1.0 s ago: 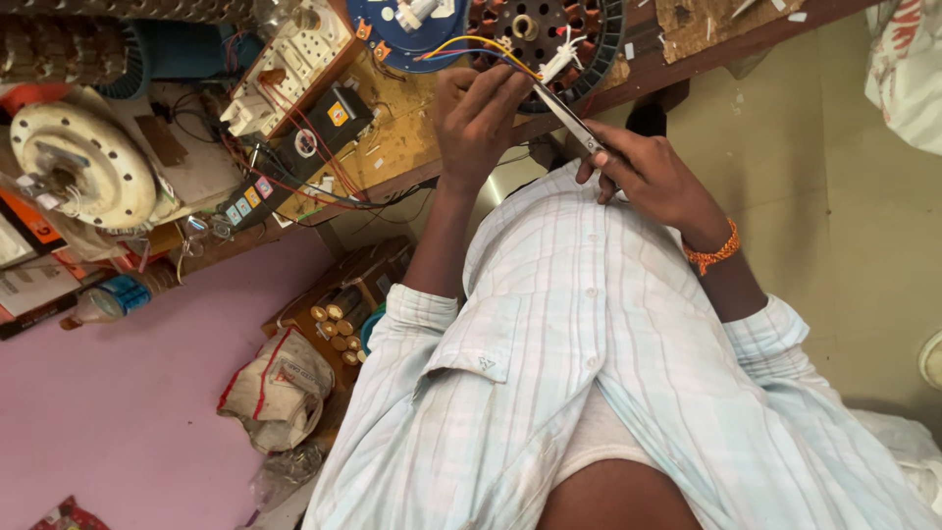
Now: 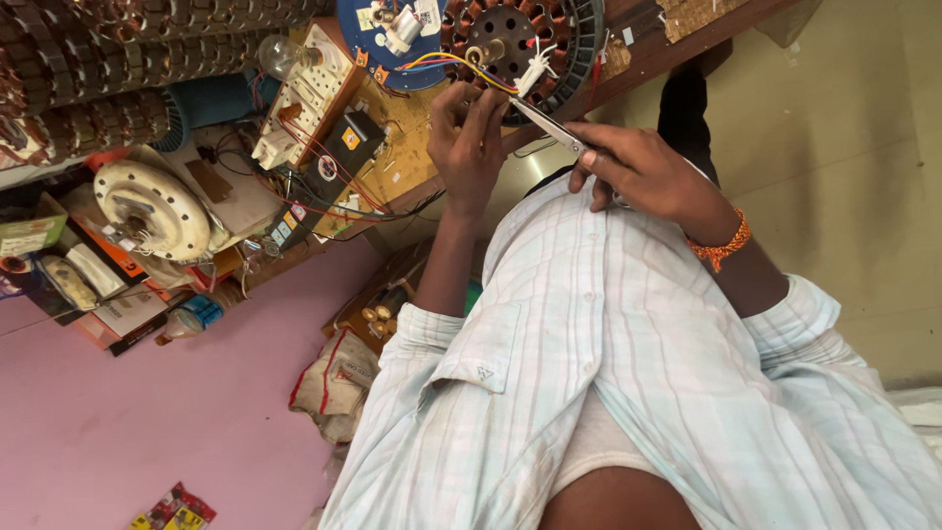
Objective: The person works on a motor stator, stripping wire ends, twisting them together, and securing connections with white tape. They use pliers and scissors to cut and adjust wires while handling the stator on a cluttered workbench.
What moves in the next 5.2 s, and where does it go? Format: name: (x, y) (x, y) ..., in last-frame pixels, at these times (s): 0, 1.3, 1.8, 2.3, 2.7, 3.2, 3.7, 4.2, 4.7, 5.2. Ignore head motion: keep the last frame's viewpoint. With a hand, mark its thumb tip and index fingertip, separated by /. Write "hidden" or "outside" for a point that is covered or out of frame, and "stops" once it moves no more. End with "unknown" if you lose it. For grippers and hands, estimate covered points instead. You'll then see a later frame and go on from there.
metal scissors: (562, 135) hidden (581, 22) stops
copper-wound stator with coloured leads: (518, 41) (508, 68) (452, 86) (446, 83) (449, 69) (477, 76) stops
left hand: (502, 101)/(495, 90) (495, 115)/(464, 90) (488, 120)/(429, 116) (462, 133)/(418, 131) (455, 143)/(412, 133) (415, 187)/(424, 168) (593, 110)/(564, 62) (588, 81)/(569, 54) (575, 69)/(573, 45) (590, 69)/(581, 53)
right hand: (584, 155)/(561, 125) (633, 74)/(624, 49) (665, 63)/(649, 49) (642, 26)/(630, 15) outside outside outside outside (603, 54)/(596, 48) (619, 31)/(627, 19)

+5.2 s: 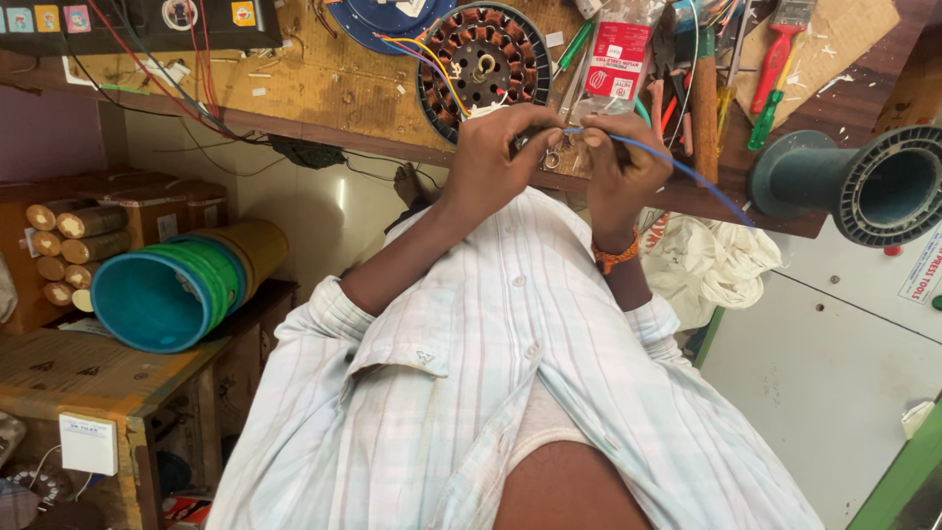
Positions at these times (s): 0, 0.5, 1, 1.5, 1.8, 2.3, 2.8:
blue wire piece: (670, 159) (688, 134) (694, 179) (699, 125) (664, 156) (640, 89) (655, 51)
left hand: (555, 136)/(556, 120) (561, 160)/(569, 133) (553, 151)/(556, 131) (583, 149)/(589, 122) (572, 127)/(576, 116) (568, 106)/(573, 91) (560, 140)/(560, 129)
right hand: (588, 125)/(592, 120) (614, 130)/(620, 141) (587, 137)/(594, 128) (610, 127)/(620, 120) (600, 125)/(605, 113) (606, 83)/(592, 90) (594, 88)/(587, 93)

